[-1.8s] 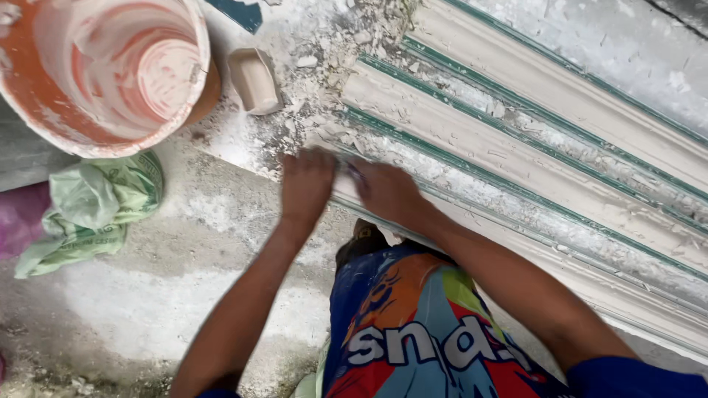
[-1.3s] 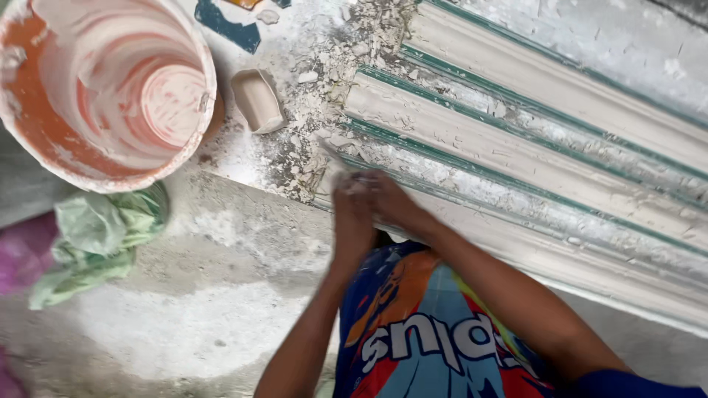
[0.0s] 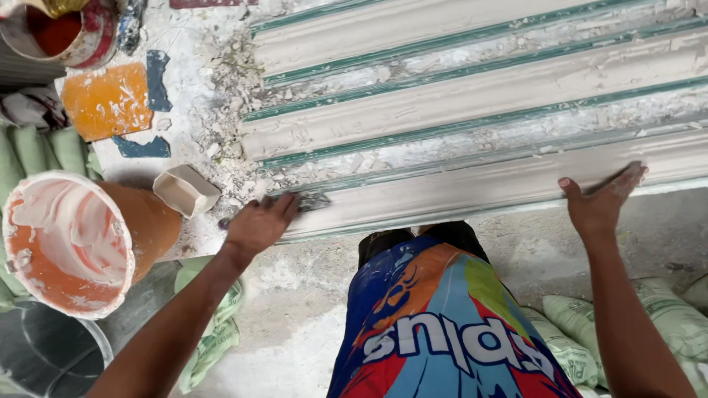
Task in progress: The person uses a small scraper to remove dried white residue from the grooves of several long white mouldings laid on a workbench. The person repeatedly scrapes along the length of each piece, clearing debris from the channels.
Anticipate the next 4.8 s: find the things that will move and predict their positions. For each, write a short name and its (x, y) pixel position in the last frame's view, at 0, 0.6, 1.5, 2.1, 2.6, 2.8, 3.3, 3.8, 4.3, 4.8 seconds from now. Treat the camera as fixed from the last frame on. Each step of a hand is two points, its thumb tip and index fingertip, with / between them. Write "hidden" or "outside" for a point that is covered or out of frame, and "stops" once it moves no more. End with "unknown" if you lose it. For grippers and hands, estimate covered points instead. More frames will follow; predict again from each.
small metal scraper with purple handle: (282, 208) (334, 203) (538, 139) (472, 178) (596, 137) (553, 138) outside outside outside (690, 140)
left hand: (292, 212)/(314, 198) (355, 212)/(344, 187) (534, 146)/(511, 156) (480, 189)/(487, 171) (607, 141)/(591, 138) (563, 141)/(532, 151) outside outside outside (696, 141)/(702, 128)
right hand: (564, 181)/(641, 169) (628, 183)/outside (619, 177)/outside (621, 181)/outside outside outside outside outside outside outside

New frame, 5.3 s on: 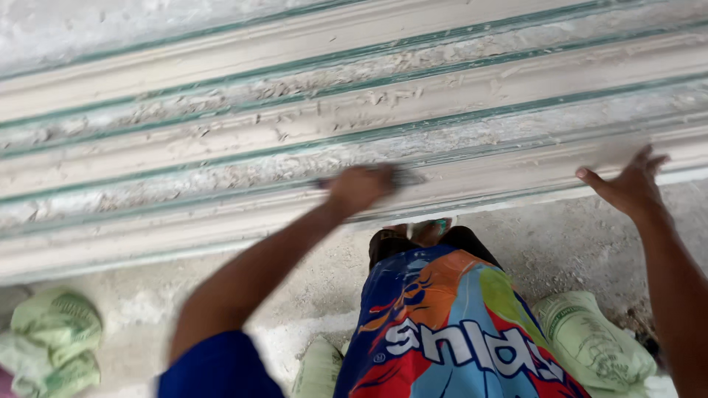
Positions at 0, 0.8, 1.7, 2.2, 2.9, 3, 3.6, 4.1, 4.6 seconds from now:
small metal scraper with purple handle: (378, 178) (418, 175) (525, 139) (435, 157) (604, 135) (561, 138) outside (588, 144) outside
left hand: (388, 182)/(377, 188) (418, 180)/(424, 166) (544, 130)/(518, 150) (464, 152)/(444, 152) (613, 136)/(598, 139) (578, 141)/(561, 142) outside (592, 152)/(611, 130) outside
right hand: (577, 171)/(653, 145) (577, 168)/(660, 146) outside outside outside outside outside outside outside

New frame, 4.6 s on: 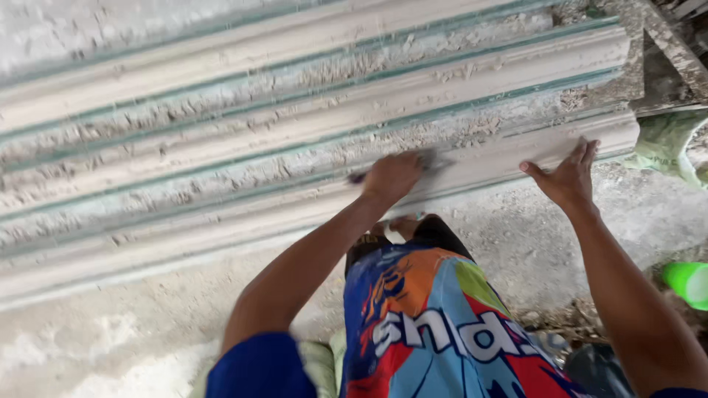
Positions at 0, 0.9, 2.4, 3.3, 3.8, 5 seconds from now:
small metal scraper with purple handle: (405, 168) (303, 189) (433, 138) (430, 137) (501, 138) (440, 133)
left hand: (403, 168)/(409, 157) (315, 191)/(320, 180) (447, 137)/(428, 149) (440, 143)/(434, 130) (494, 138)/(508, 124) (457, 134)/(455, 128)
right hand: (519, 163)/(586, 137) (519, 162)/(583, 136) (518, 170)/(573, 136) (548, 159)/(573, 141) (635, 111)/(641, 113) (632, 123)/(632, 116)

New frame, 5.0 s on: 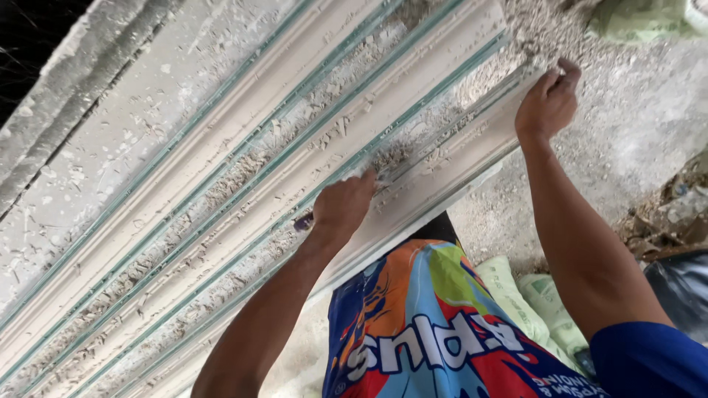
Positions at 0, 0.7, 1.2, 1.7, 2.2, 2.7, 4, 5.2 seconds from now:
small metal scraper with purple handle: (352, 197) (359, 190) (364, 194) (425, 152) (520, 90) (391, 161) outside outside
left hand: (367, 191)/(367, 182) (378, 185)/(367, 180) (388, 184)/(375, 181) (440, 153)/(437, 136) (534, 86)/(530, 94) (397, 163)/(383, 171) outside outside
right hand: (561, 74)/(560, 62) (556, 75)/(557, 65) (560, 75)/(563, 66) (565, 77)/(575, 64) (568, 84)/(576, 68) (555, 80)/(562, 65) (286, 286)/(275, 272) outside

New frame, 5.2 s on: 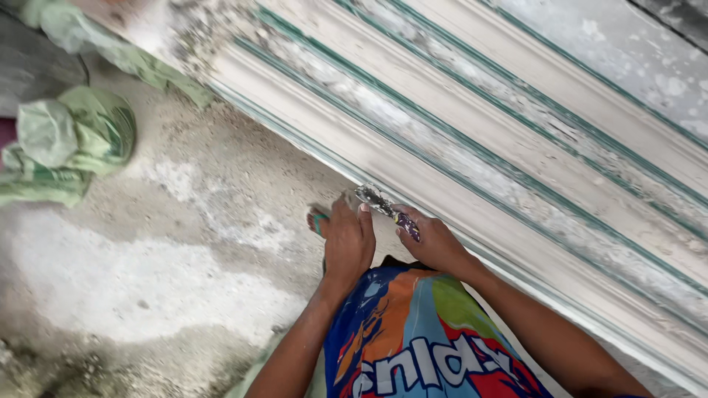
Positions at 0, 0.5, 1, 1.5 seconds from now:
small metal scraper with purple handle: (389, 212) (335, 174) (316, 158) (292, 143)
left hand: (361, 206)/(355, 196) (323, 170)/(324, 160) (302, 155)/(304, 145) (284, 141)/(283, 128)
right hand: (399, 235)/(395, 210) (340, 191)/(342, 176) (315, 168)/(320, 155) (295, 157)/(300, 146)

